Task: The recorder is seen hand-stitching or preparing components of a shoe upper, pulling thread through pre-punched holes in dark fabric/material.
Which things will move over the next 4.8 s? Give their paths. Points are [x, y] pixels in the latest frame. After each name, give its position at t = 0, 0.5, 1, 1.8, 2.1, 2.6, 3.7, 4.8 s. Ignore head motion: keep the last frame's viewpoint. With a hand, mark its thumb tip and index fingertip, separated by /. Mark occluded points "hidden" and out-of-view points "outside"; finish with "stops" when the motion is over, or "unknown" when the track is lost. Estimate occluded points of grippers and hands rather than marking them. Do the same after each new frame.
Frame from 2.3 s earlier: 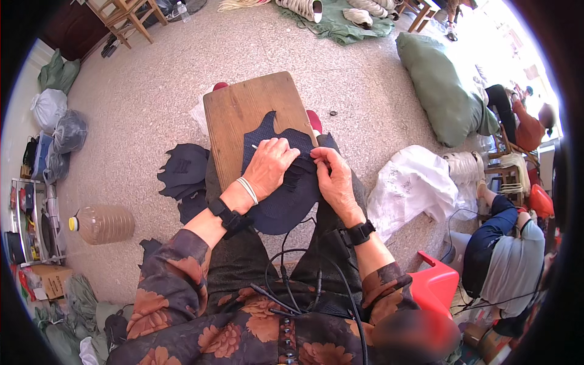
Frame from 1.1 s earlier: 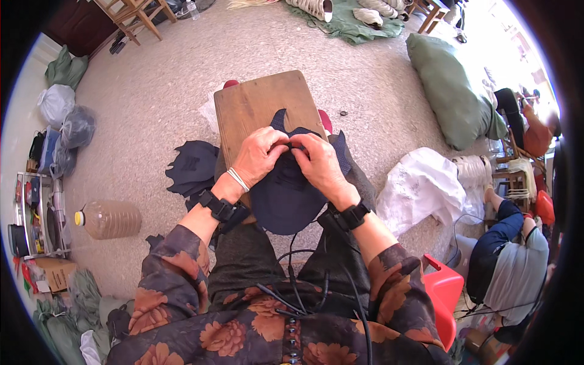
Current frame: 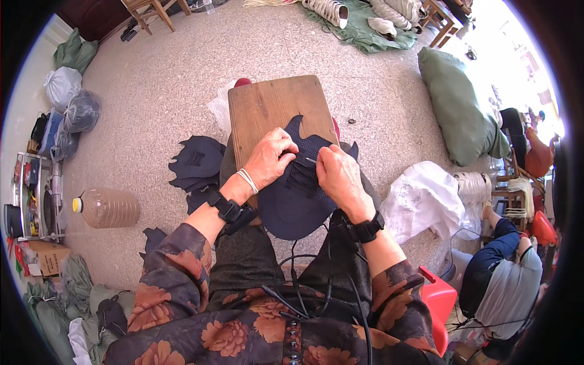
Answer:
dark lace with metal needle tip: [308, 161] [302, 157] [303, 157] [290, 156] [297, 156] [294, 151] [286, 155] [304, 157]
left hand: [292, 156]/[293, 151] [295, 160]/[297, 151] [294, 156]/[296, 151] [269, 133]/[278, 128] [288, 149]/[289, 148] [286, 146]/[284, 144] [284, 134]/[288, 137] [288, 146]/[285, 145]
right hand: [322, 159]/[324, 159] [310, 156]/[314, 157] [312, 158]/[315, 159] [315, 160]/[317, 161] [312, 159]/[314, 161] [308, 158]/[311, 160] [308, 157]/[309, 155] [335, 156]/[332, 147]

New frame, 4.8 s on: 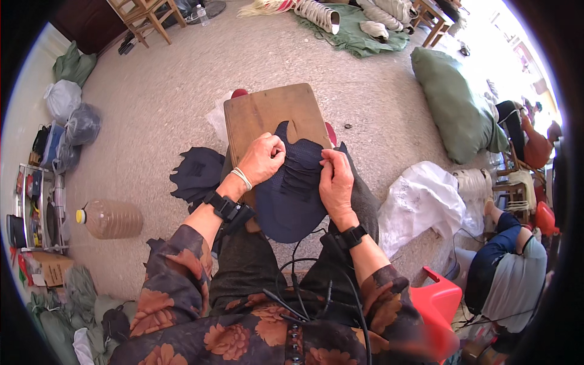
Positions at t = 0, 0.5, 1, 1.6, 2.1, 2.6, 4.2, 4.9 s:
left hand: [284, 154]/[281, 153] [280, 144]/[282, 148] [295, 178]/[296, 173] [292, 187]/[296, 175] [291, 185]/[295, 172] [300, 210]/[304, 196] [304, 208]/[308, 194] [300, 208]/[303, 194]
right hand: [329, 161]/[326, 153] [322, 166]/[322, 161] [320, 171]/[323, 167] [320, 172]/[321, 170] [329, 179]/[329, 173] [323, 180]/[323, 173] [308, 166]/[311, 164] [330, 172]/[328, 168]

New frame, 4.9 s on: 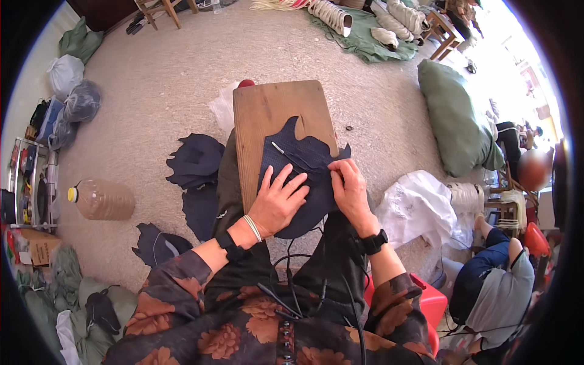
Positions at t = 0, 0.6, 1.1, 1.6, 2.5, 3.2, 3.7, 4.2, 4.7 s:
navy fabric shoe upper: [300, 173] [298, 171] [295, 172] [301, 182] [298, 184] [303, 163] [303, 163] [298, 186] [300, 186]
dark lace with metal needle tip: [300, 162] [300, 162] [299, 161] [301, 166] [293, 160] [283, 146] [292, 161] [301, 156] [305, 156]
left hand: [300, 203]/[305, 190] [311, 208]/[318, 194] [314, 208]/[318, 193] [288, 196]/[293, 185] [288, 191]/[289, 179] [285, 157]/[294, 153] [277, 146]/[271, 146] [300, 142]/[296, 142] [299, 150]/[300, 147]
right hand: [334, 170]/[332, 166] [326, 179]/[327, 175] [327, 173]/[328, 170] [333, 173]/[333, 169] [306, 170]/[305, 165] [311, 161]/[295, 163] [330, 163]/[323, 159] [324, 168]/[318, 162] [327, 167]/[322, 163]

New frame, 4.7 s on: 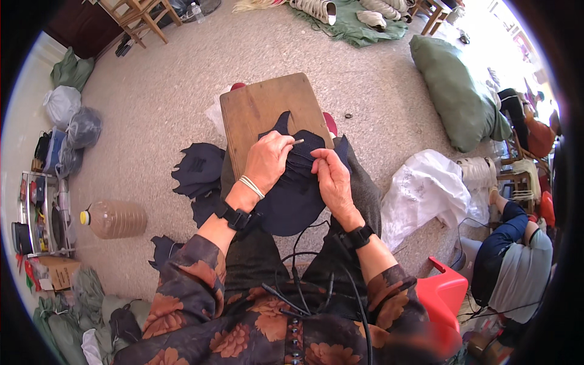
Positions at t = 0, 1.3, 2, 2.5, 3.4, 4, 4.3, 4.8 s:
navy fabric shoe upper: [296, 182] [294, 182] [293, 182] [292, 182] [284, 183] [285, 184] [289, 183] [291, 186]
dark lace with metal needle tip: [297, 151] [299, 162] [286, 155] [284, 156] [283, 157] [289, 158] stops
left hand: [290, 145]/[291, 143] [294, 162]/[294, 158] [276, 155]/[276, 152] [273, 154]/[275, 153] [275, 153]/[275, 152] [281, 153]/[278, 153] stops
right hand: [321, 158]/[315, 155] [306, 158]/[307, 159] [308, 160]/[304, 152] [306, 162]/[296, 153] [292, 166]/[299, 155] [292, 166]/[298, 153] [302, 154]/[305, 151] [296, 162]/[304, 157]

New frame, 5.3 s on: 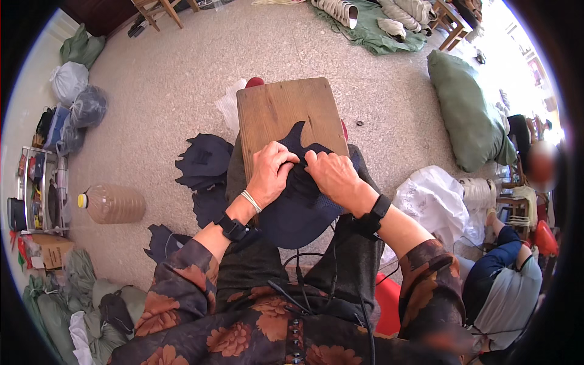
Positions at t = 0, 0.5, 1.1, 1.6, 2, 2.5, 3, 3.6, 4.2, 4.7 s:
dark lace with metal needle tip: [301, 164] [300, 166] [302, 168] [313, 170] [314, 171] [313, 172] [313, 174] [309, 174] stops
left hand: [291, 162]/[294, 159] [293, 161]/[295, 158] [296, 164]/[296, 160] [296, 164]/[295, 161] [293, 162]/[293, 159] [292, 170]/[298, 167] [293, 166]/[297, 162] [292, 163]/[287, 161] [298, 175]/[285, 166] [293, 167]/[286, 167]
right hand: [312, 168]/[318, 164] [312, 171]/[316, 168] [315, 173]/[321, 171] [327, 174]/[331, 176] [332, 171]/[330, 171] [335, 166]/[326, 161] [337, 163]/[329, 163] [336, 162]/[328, 164] [329, 165]/[322, 166] [329, 165]/[322, 166]

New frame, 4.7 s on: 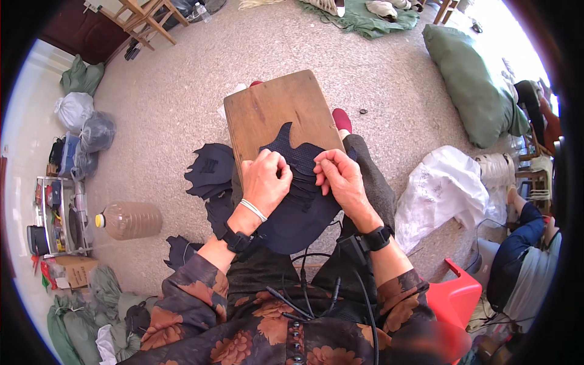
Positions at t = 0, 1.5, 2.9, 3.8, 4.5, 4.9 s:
right hand: [323, 159]/[316, 161] [310, 167]/[307, 163] [302, 164]/[306, 164] [311, 168]/[316, 169] [330, 181]/[327, 172] [333, 176]/[331, 171]

